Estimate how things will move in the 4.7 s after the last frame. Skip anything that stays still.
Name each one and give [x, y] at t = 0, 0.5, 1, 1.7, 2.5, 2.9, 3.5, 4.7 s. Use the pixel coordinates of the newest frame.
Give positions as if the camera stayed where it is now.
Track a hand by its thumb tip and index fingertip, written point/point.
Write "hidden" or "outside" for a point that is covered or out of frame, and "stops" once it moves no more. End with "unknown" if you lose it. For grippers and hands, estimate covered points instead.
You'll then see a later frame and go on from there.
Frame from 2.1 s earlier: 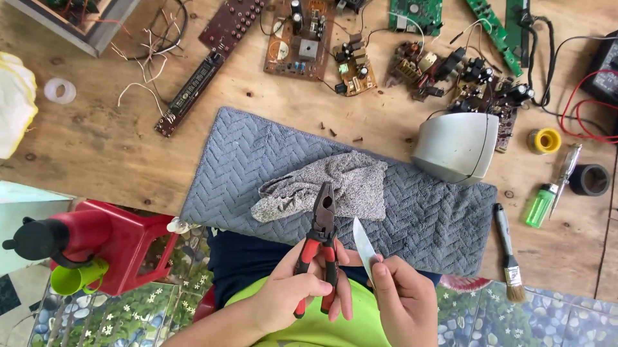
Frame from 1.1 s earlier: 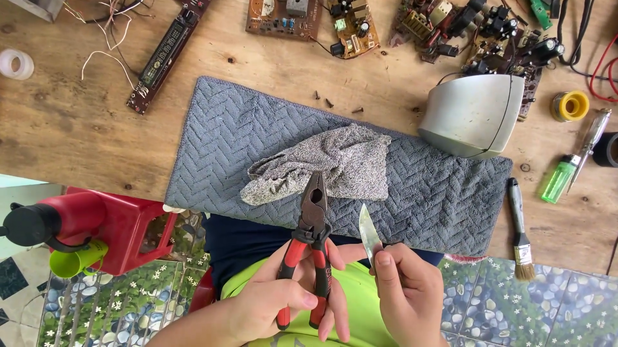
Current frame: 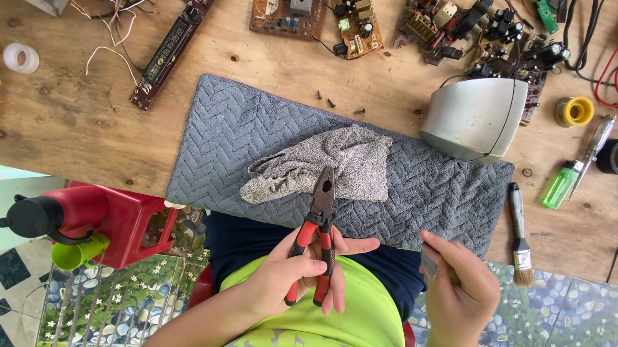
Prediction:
red and black pliers: [317, 229] [334, 238] [335, 234] [349, 273] [347, 295] [342, 304] [310, 258] [313, 229]
steel knife blade: [429, 262] [388, 261] [391, 254] [386, 264] [384, 269] [382, 270] [392, 249] [437, 232]
left hand: [326, 266]/[338, 255] [341, 275]/[359, 260] [338, 275]/[357, 258] [345, 290]/[378, 252] [342, 308]/[372, 275] [330, 318]/[374, 281] [327, 282]/[337, 275] [348, 283]/[338, 245]
right hand: [436, 248]/[424, 237] [412, 253]/[419, 238] [401, 249]/[413, 217] [391, 249]/[396, 214] [390, 249]/[388, 217] [389, 248]/[388, 216] [405, 234]/[409, 208] [434, 319]/[442, 262]

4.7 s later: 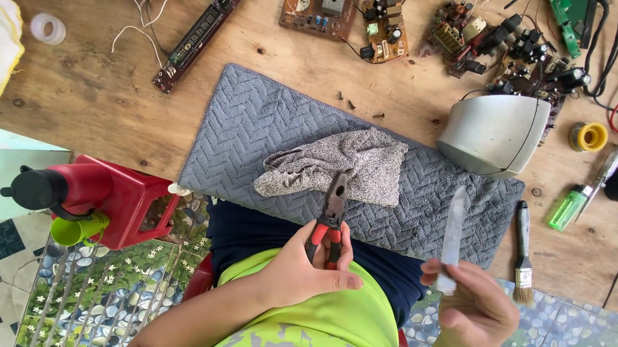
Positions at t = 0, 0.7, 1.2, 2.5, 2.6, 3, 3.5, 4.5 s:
red and black pliers: [328, 225] [344, 240] [346, 241] [350, 249] [351, 245] [347, 237] [340, 234] [342, 242]
steel knife blade: [452, 239] [478, 241] [498, 242] [432, 244] [427, 244] [427, 206] [419, 196] [411, 220]
left hand: [361, 280]/[351, 243] [330, 232]/[360, 259] [353, 274]/[361, 249] [366, 296]/[355, 268] [366, 286]/[349, 257] [361, 281]/[350, 256] [350, 276]/[339, 253] [364, 264]/[346, 254]
right hand: [443, 323]/[454, 268] [445, 270]/[441, 261] [478, 265]/[461, 269] [438, 270]/[425, 273] [441, 266]/[434, 264] [447, 231]/[432, 241] [434, 217]/[427, 231] [427, 240]/[425, 239]

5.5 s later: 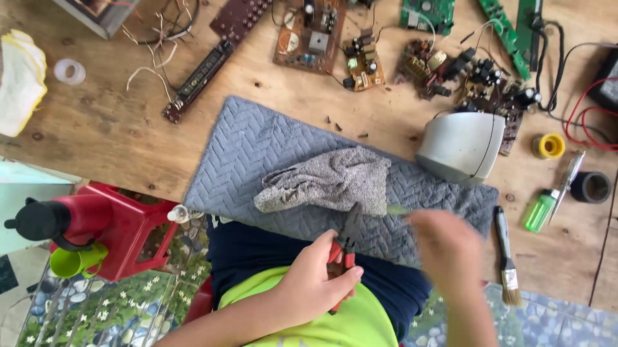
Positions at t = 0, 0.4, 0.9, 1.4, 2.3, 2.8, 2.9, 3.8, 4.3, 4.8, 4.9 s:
red and black pliers: [343, 250] [343, 250] [346, 252] [352, 254] [342, 251] [348, 254] [348, 248] [347, 255] [348, 257] [357, 251] [356, 259]
steel knife blade: [401, 211] [425, 208] [435, 196] [395, 222] [363, 241] [341, 274] [354, 257] [429, 219] [390, 236] [374, 260] [440, 233]
left hand: [360, 270]/[342, 266] [359, 272]/[345, 266] [361, 273]/[347, 270] [370, 275]/[356, 268] [359, 274]/[354, 261] [361, 277]/[341, 271] [359, 275]/[343, 270] [362, 269]/[347, 268] [363, 272]/[349, 270] [367, 277]/[352, 276] [370, 273]/[350, 270]
right hand: [421, 224]/[410, 221] [447, 229]/[442, 229] [452, 218]/[448, 217] [429, 238]/[413, 234] [387, 266]/[384, 249] [365, 262]/[364, 268] [383, 251]/[378, 251] [447, 226]/[462, 223] [412, 233]/[431, 238] [414, 243]/[432, 255] [461, 233]/[482, 247]

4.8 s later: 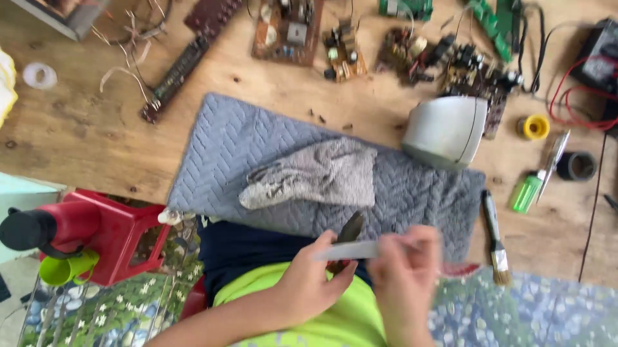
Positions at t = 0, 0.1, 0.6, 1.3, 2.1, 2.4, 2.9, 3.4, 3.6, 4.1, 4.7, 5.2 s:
red and black pliers: [343, 241] [342, 249] [347, 250] [348, 251] [360, 248] [361, 249] [360, 246] [354, 246] [345, 234] [419, 226] [433, 198] [433, 198]
steel knife blade: [359, 250] [423, 218] [400, 231] [397, 244] [439, 241] [417, 247] [460, 222] [462, 209] [541, 239] [497, 261] [472, 261] [430, 238]
left hand: [354, 267]/[338, 266] [356, 262]/[336, 261] [361, 269]/[346, 266] [364, 268]/[348, 264] [376, 266]/[360, 262] [379, 267]/[361, 261] [375, 263]/[359, 261] [371, 263]/[358, 262] [366, 253]/[354, 253] [437, 246]/[418, 243] [484, 299]/[481, 252] [439, 243]/[446, 239]
right hand: [398, 230]/[416, 241] [444, 217]/[465, 230] [428, 222]/[441, 232] [424, 238]/[448, 238] [483, 232]/[499, 241] [448, 232]/[456, 240] [492, 210]/[499, 220] [487, 210]/[508, 203] [589, 250]/[601, 248] [516, 274]/[537, 265] [496, 273]/[498, 277] [460, 238]/[450, 243]

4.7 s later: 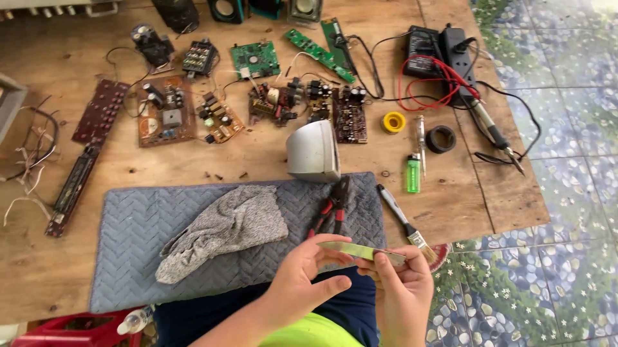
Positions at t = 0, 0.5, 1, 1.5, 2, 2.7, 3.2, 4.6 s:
steel knife blade: [360, 252] [306, 246] [279, 239] [281, 242] [283, 252] [280, 253] [282, 251] [289, 263]
small paintbrush: [407, 225] [407, 225] [383, 201] [433, 227] [328, 286] [320, 275] [342, 257] [381, 207]
left hand: [350, 282]/[349, 241] [301, 248]/[313, 242] [270, 238]/[283, 238] [282, 246]/[292, 242] [281, 257]/[288, 247] [279, 256]/[286, 244] [279, 253]/[284, 243] [289, 266]/[291, 259]
right hand: [380, 254]/[385, 257] [335, 236]/[333, 243] [389, 208]/[397, 195] [413, 222]/[418, 213] [358, 330]/[343, 310] [344, 330]/[322, 301] [376, 302]/[365, 281] [378, 192]/[382, 180]

